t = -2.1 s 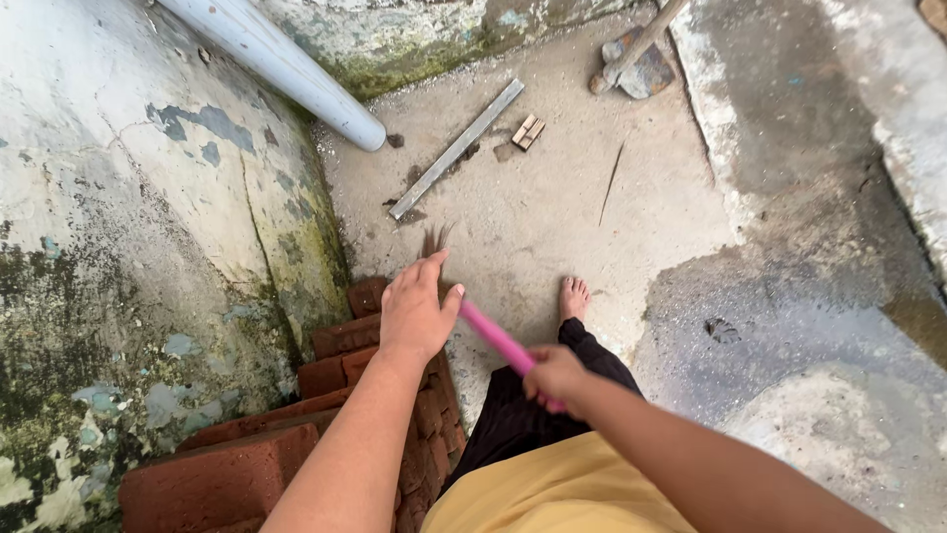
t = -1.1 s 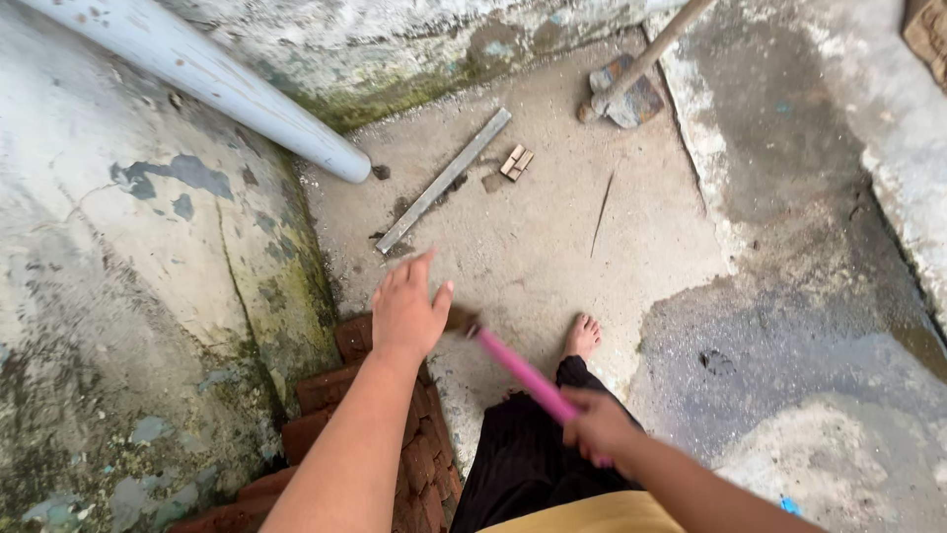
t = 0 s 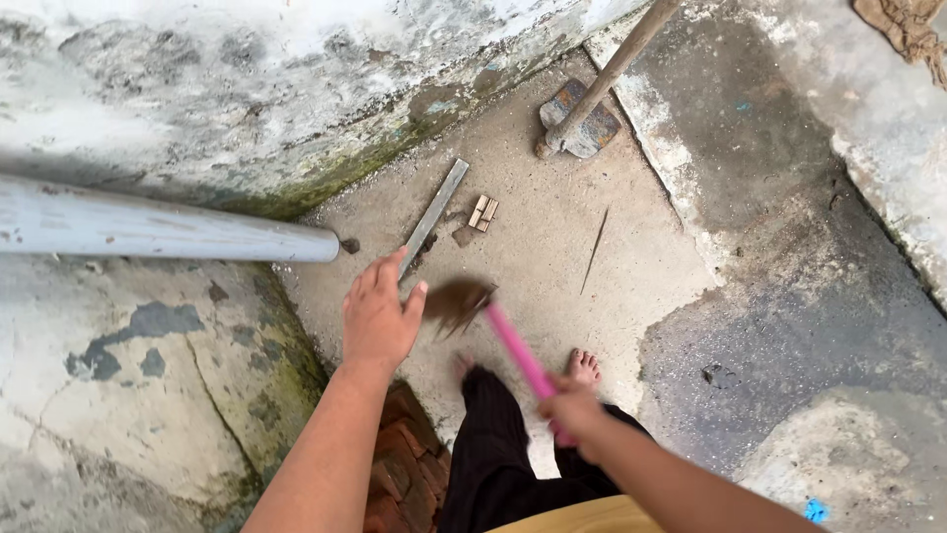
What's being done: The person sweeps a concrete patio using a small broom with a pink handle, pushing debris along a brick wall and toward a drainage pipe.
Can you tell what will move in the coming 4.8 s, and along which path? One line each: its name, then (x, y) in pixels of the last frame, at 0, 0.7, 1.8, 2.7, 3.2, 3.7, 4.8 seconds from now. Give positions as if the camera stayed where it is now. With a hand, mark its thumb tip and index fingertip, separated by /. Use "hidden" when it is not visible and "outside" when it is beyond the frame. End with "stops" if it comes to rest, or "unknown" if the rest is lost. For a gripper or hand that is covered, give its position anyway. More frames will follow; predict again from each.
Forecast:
small broom with pink handle: (506, 336) (387, 362) (351, 346) (429, 380) (551, 294) (498, 354) (642, 329)
left hand: (422, 290)/(401, 251) (322, 201)/(306, 162) (314, 213)/(303, 174) (416, 228)/(409, 188) (450, 242)/(446, 203) (483, 251)/(476, 210) (573, 244)/(561, 203)
right hand: (543, 420)/(544, 378) (405, 450)/(423, 411) (394, 413)/(397, 370) (488, 458)/(488, 415) (554, 362)/(575, 335) (532, 429)/(530, 389) (663, 408)/(664, 375)

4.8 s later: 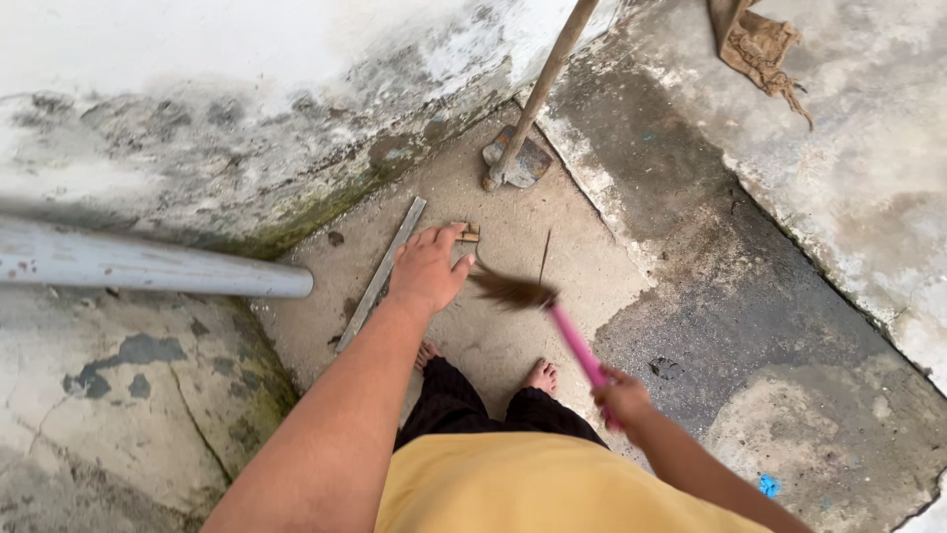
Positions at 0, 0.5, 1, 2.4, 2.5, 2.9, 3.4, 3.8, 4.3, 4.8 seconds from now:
small broom with pink handle: (567, 330) (589, 297) (636, 287) (569, 275) (536, 293) (504, 339) (705, 205) (605, 256) (641, 282) (602, 358)
left hand: (468, 258)/(456, 225) (506, 234)/(492, 202) (540, 227)/(526, 194) (461, 236)/(454, 211) (474, 244)/(467, 218) (491, 233)/(485, 204) (526, 203)/(515, 177) (529, 204)/(518, 177) (529, 228)/(522, 200) (565, 245)/(564, 215)
right hand: (592, 400)/(594, 371) (644, 377)/(644, 340) (677, 358)/(673, 345) (573, 326)/(578, 326) (558, 346)/(557, 352) (551, 365)/(546, 357) (690, 249)/(697, 257) (635, 300)/(635, 300) (642, 353)/(656, 335) (655, 441)/(653, 405)

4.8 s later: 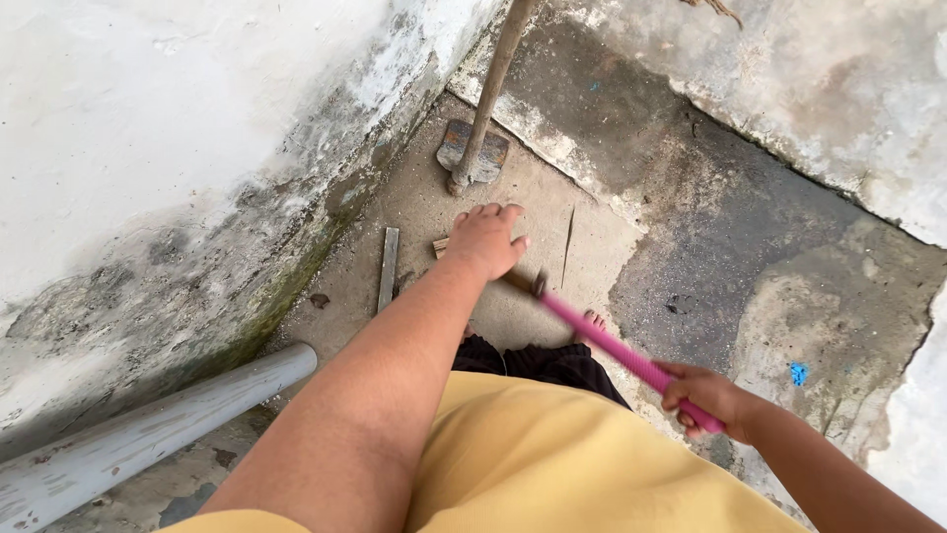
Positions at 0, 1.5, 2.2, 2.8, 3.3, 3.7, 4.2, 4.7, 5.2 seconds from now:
small broom with pink handle: (595, 335) (706, 222) (655, 283) (519, 398) (596, 260) (623, 243) (586, 255) (621, 197) (579, 213)
thin dark twig: (568, 246) (625, 159) (637, 109) stops
left hand: (525, 241)/(516, 209) (585, 267)/(570, 237) (526, 302)/(509, 271) (460, 355)/(442, 325) (470, 337)/(449, 308) (510, 275)/(490, 246) (511, 270)/(492, 243) (481, 198)/(467, 169) (439, 163)/(431, 135)
right hand: (666, 405)/(656, 366) (749, 318)/(754, 277) (698, 354)/(702, 326) (589, 433)/(578, 399) (629, 319)/(628, 320) (664, 317)/(660, 301) (634, 295)/(630, 293) (648, 275)/(649, 261) (612, 253)/(613, 259)

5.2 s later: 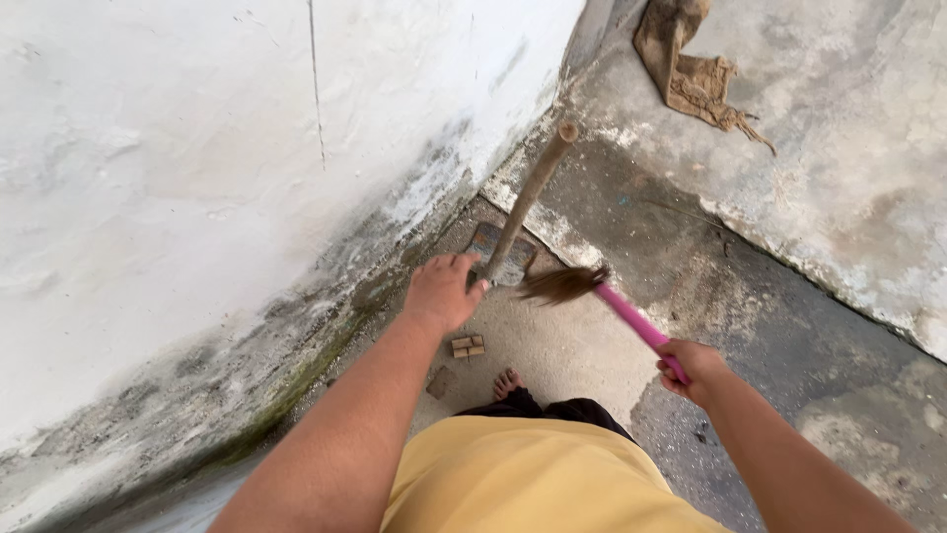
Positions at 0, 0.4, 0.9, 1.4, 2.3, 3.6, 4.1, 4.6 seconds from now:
small broom with pink handle: (620, 306) (616, 298) (619, 368) (575, 342) (638, 333) (638, 347) (539, 464) (765, 282)
left hand: (486, 285)/(476, 255) (478, 284)/(466, 259) (505, 287)/(493, 262) (530, 313)/(511, 289) (525, 325)/(501, 304) (482, 417)/(467, 386) (496, 401)/(483, 371) (550, 367)/(533, 336)
right hand: (658, 349)/(659, 353) (663, 362)/(667, 344) (706, 397)/(688, 378) (660, 387)/(643, 356) (695, 346)/(687, 330) (653, 405)/(654, 404) (617, 497)/(606, 467) (761, 348)/(764, 346)

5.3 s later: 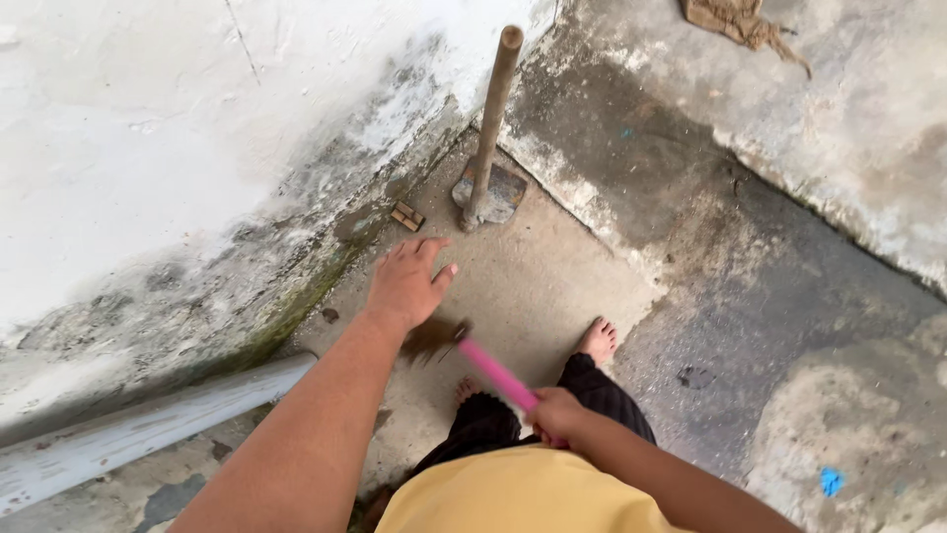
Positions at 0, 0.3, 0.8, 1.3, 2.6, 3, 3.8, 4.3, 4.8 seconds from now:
small broom with pink handle: (487, 366) (550, 337) (444, 438) (508, 369) (425, 392) (575, 311) (550, 330) (622, 328) (581, 361)
dark dead leaf: hidden hidden (370, 306) (374, 322) (412, 301) (506, 247) (686, 169) stops
left hand: (454, 266)/(445, 238) (401, 307)/(393, 279) (392, 335)/(384, 308) (368, 354)/(360, 327) (381, 368)/(368, 340) (387, 373)/(375, 341) (407, 351)/(397, 319) (438, 322)/(428, 293) (488, 299)/(480, 271)
right hand: (527, 420)/(523, 395) (601, 422)/(611, 380) (505, 468)/(497, 448) (570, 449)/(573, 396) (464, 437)/(462, 401) (580, 381)/(599, 344) (575, 395)/(582, 369) (651, 424)/(667, 377) (644, 409)/(639, 389)

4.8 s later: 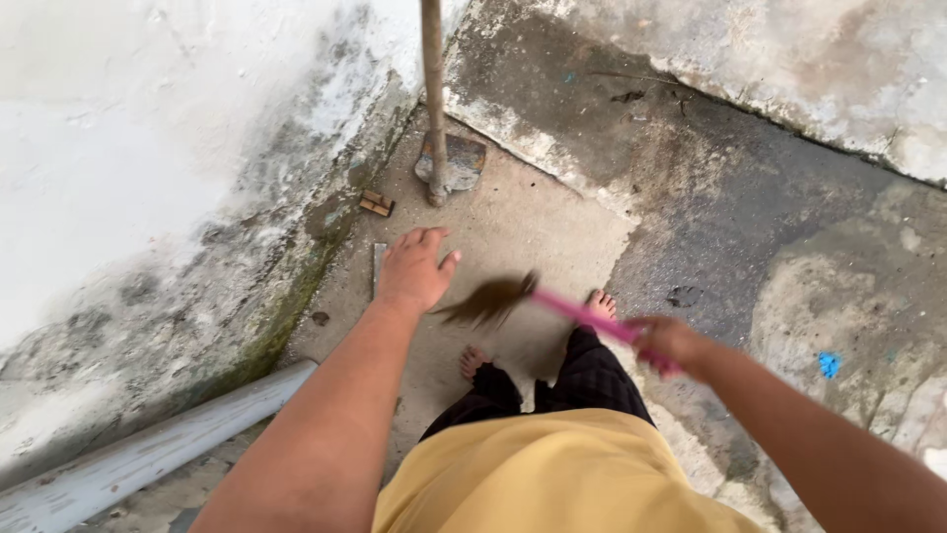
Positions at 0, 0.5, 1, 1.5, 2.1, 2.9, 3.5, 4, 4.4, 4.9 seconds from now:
small broom with pink handle: (564, 306) (767, 104) (547, 297) (735, 118) (512, 262) (568, 209) (685, 107) (544, 187) (625, 74) (520, 153)
thin dark twig: (633, 77) (633, 77) (633, 77) (684, 86) (698, 75) stops
left hand: (455, 255)/(443, 229) (510, 221)/(497, 197) (503, 193)/(490, 169) (474, 180)/(463, 154) (461, 163)/(449, 142) (437, 139)/(424, 118) (461, 105)/(447, 79) (474, 72)/(454, 44) (450, 110)/(430, 86) (454, 94)/(441, 71)
right hand: (631, 342)/(625, 324) (773, 190)/(793, 151) (612, 330)/(599, 310) (729, 185)/(734, 173) (567, 304)/(570, 304) (624, 262)/(616, 256) (679, 172)/(699, 158) (587, 224)/(585, 211) (628, 138)/(644, 124) (568, 192)/(561, 177)

